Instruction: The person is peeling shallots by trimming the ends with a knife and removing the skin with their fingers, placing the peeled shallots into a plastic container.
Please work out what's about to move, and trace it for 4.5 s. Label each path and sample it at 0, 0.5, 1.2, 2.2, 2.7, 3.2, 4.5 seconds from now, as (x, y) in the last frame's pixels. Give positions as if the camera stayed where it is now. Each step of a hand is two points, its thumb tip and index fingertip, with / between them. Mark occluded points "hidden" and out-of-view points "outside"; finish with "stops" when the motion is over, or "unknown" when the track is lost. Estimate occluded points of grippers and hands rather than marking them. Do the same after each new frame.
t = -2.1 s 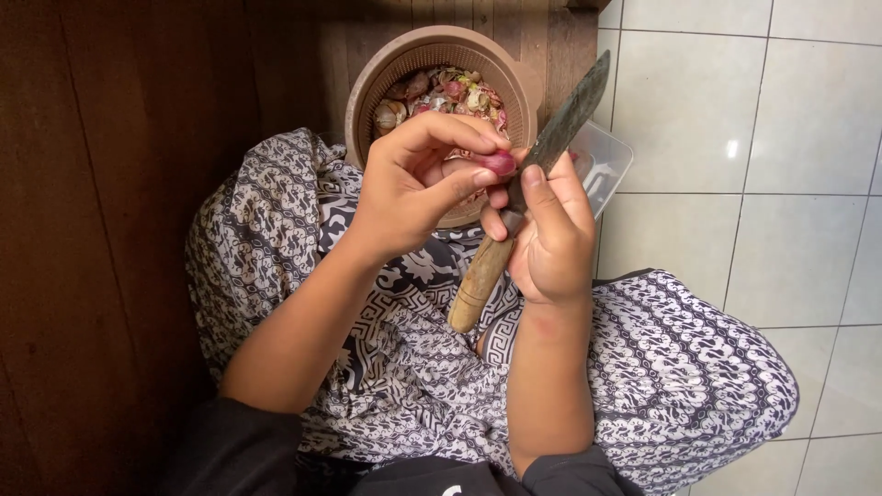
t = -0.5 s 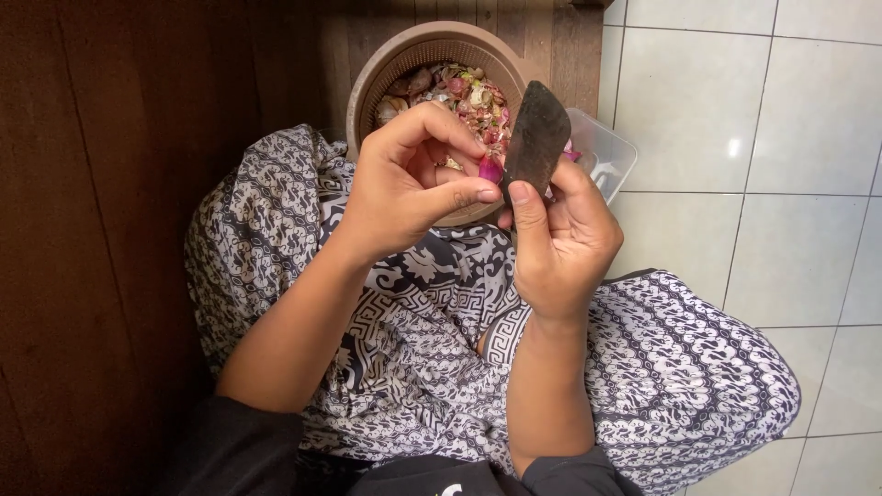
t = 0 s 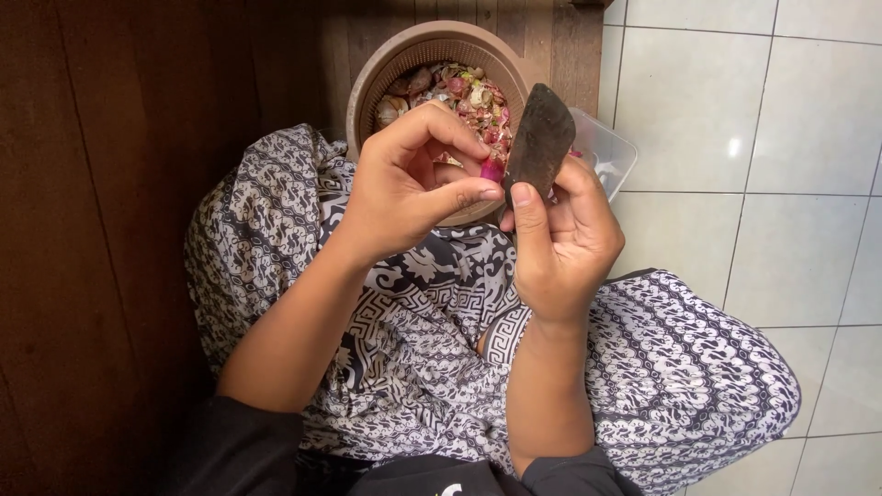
knife with wooden handle: (532, 165) (521, 163) (554, 167) (533, 179) (543, 202) (721, 149) (634, 220)
glossy purple shallot: (491, 171) (487, 173) (489, 164) (477, 140) (506, 175) (644, 136) hidden
left hand: (498, 191)/(478, 155) (496, 194)/(476, 158) (487, 172)/(485, 140) (468, 149)/(487, 104) (492, 181)/(498, 158) (465, 123)/(456, 141) (435, 175)/(470, 157)
right hand: (521, 185)/(527, 167) (519, 178)/(525, 156) (547, 175)/(558, 158) (486, 164)/(513, 128) (508, 181)/(517, 171) (647, 141)/(660, 128) (624, 234)/(623, 215)

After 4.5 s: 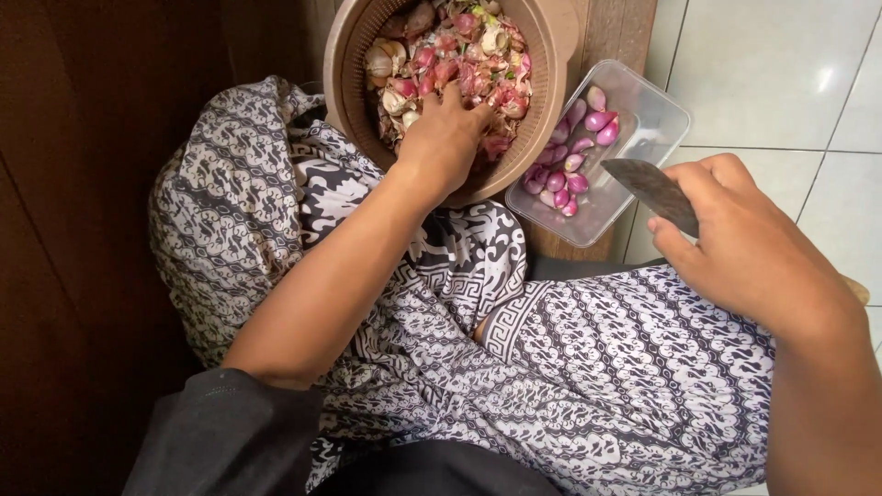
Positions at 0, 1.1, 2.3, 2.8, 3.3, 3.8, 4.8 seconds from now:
knife with wooden handle: (673, 205) (673, 204) (681, 189) (682, 190) (664, 149) (595, 90) (635, 90)
left hand: (437, 137)/(481, 115) (429, 134)/(443, 136) (446, 140)/(445, 98) (449, 119)/(426, 128) (401, 128)/(441, 121) (478, 71)/(473, 62) (494, 93)/(515, 86)
right hand: (657, 224)/(659, 197) (655, 223)/(658, 196) (697, 225)/(679, 198) (700, 227)/(680, 197) (673, 178)/(657, 142) (597, 71)/(601, 30) (641, 79)/(651, 61)

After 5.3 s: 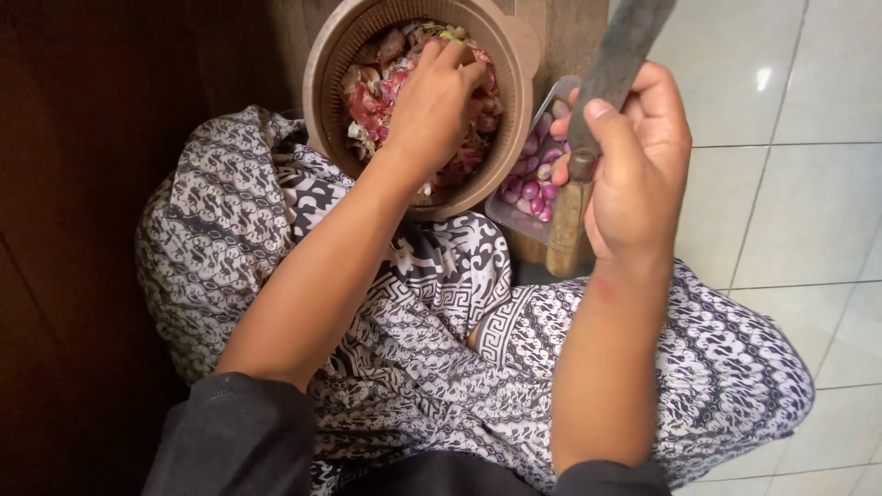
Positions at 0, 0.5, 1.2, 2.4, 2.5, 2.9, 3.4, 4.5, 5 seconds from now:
knife with wooden handle: (593, 124) (570, 151) (563, 124) (560, 131) (560, 128) (567, 127) (571, 136) (599, 147) (605, 149)
small reddish shallot: hidden (482, 130) (521, 133) (527, 148) (525, 147) (526, 143) (528, 139) (533, 160) (533, 158)
left hand: (460, 101)/(477, 80) (496, 141)/(485, 123) (519, 152)/(520, 130) (522, 169)/(523, 152) (521, 164)/(523, 149) (522, 149)/(525, 133) (518, 137)/(518, 134) (533, 167)/(511, 163) (530, 166)/(509, 164)
right hand: (594, 106)/(601, 89) (565, 158)/(563, 149) (548, 144)/(554, 155) (555, 152)/(555, 153) (553, 149)/(552, 153) (555, 143)/(555, 144) (531, 150)/(545, 137) (554, 156)/(551, 155) (552, 157)/(552, 155)

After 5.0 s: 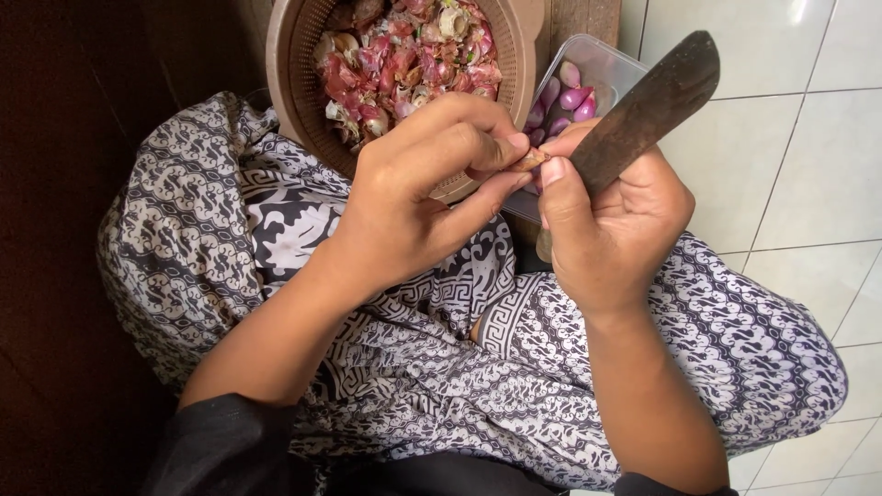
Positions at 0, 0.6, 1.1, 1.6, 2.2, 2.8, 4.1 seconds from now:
knife with wooden handle: (617, 143) (621, 148) (614, 140) (611, 141) (610, 138) (584, 135) (562, 128)
small reddish shallot: (528, 160) (531, 167) (523, 165) (520, 167) (522, 165) (508, 142) (507, 149)
left hand: (523, 173)/(498, 172) (526, 181)/(502, 180) (520, 173)/(534, 154) (511, 160)/(536, 153) (519, 176)/(538, 159) (513, 158)/(508, 124) (508, 166)/(510, 141)
right hand: (552, 155)/(553, 151) (556, 155)/(556, 156) (547, 162)/(549, 163) (545, 154)/(547, 156) (545, 158)/(546, 167) (528, 149)/(549, 126) (539, 146)/(527, 107)

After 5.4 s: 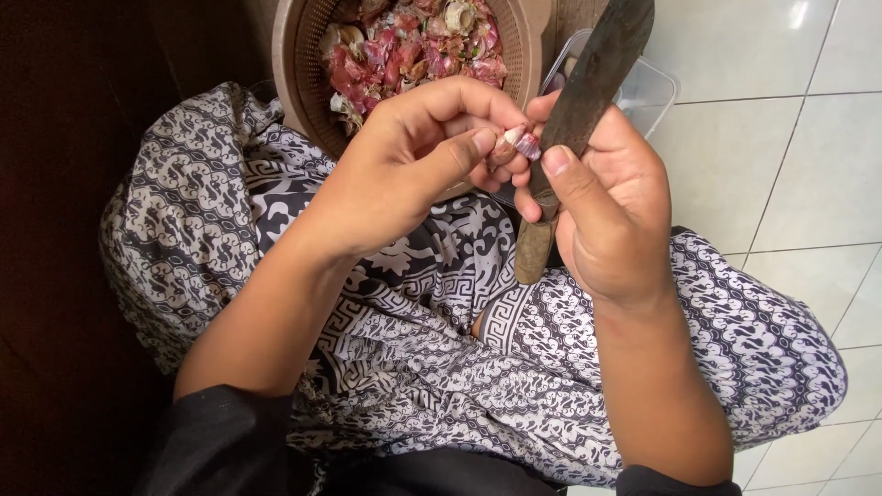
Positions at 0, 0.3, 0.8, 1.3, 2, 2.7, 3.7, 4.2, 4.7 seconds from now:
knife with wooden handle: (569, 131) (572, 132) (577, 132) (570, 134) (580, 130) (564, 121) (537, 117) (538, 113) (545, 115)
small reddish shallot: (507, 145) (504, 152) (500, 136) (505, 128) (506, 138) (485, 99) (491, 119) (493, 124) (499, 116)
left hand: (498, 137)/(523, 130) (497, 136)/(517, 140) (490, 121)/(512, 116) (493, 115)/(508, 116) (525, 160)/(515, 132) (486, 122)/(489, 77) (493, 123)/(485, 112) (493, 134)/(493, 120) (492, 127)/(489, 105)
right hand: (551, 148)/(534, 111) (554, 150)/(539, 112) (569, 142)/(551, 96) (527, 137)/(538, 106) (530, 134)/(554, 120) (524, 113)/(545, 102) (528, 125)/(519, 64) (528, 123)/(511, 78) (532, 120)/(516, 79)

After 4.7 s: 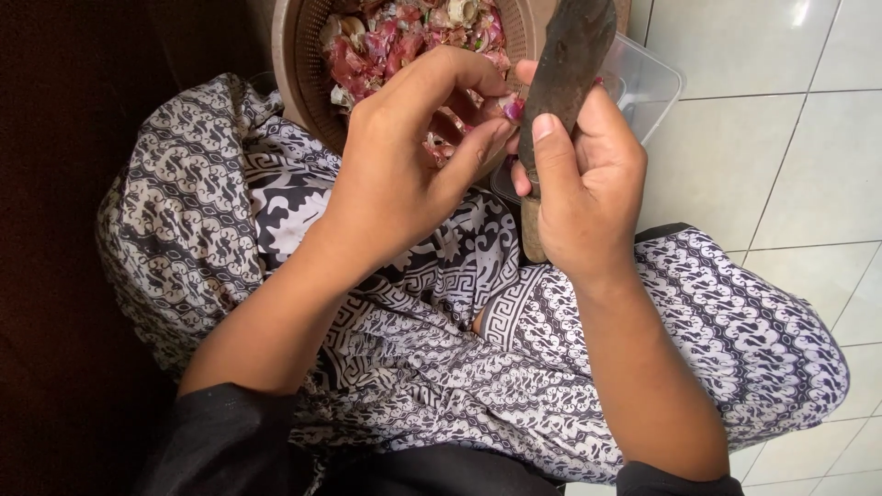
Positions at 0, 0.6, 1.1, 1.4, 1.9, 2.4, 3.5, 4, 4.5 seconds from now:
knife with wooden handle: (553, 107) (552, 108) (539, 110) (561, 110) (575, 119) (554, 113) (563, 105) (570, 105) (557, 101)
small reddish shallot: (507, 107) (500, 102) (500, 93) (500, 97) (508, 116) (499, 91) (514, 113) (516, 104) (508, 96)
left hand: (500, 118)/(498, 96) (503, 118)/(488, 93) (510, 124)/(488, 78) (511, 130)/(491, 79) (511, 127)/(499, 114) (488, 105)/(498, 43) (505, 130)/(506, 68) (498, 121)/(493, 117) (512, 122)/(487, 113)
right hand: (540, 112)/(523, 70) (540, 111)/(525, 67) (521, 111)/(513, 67) (523, 112)/(523, 89) (516, 127)/(532, 100) (553, 125)/(549, 43) (550, 119)/(550, 125) (552, 113)/(556, 91) (539, 121)/(538, 99)

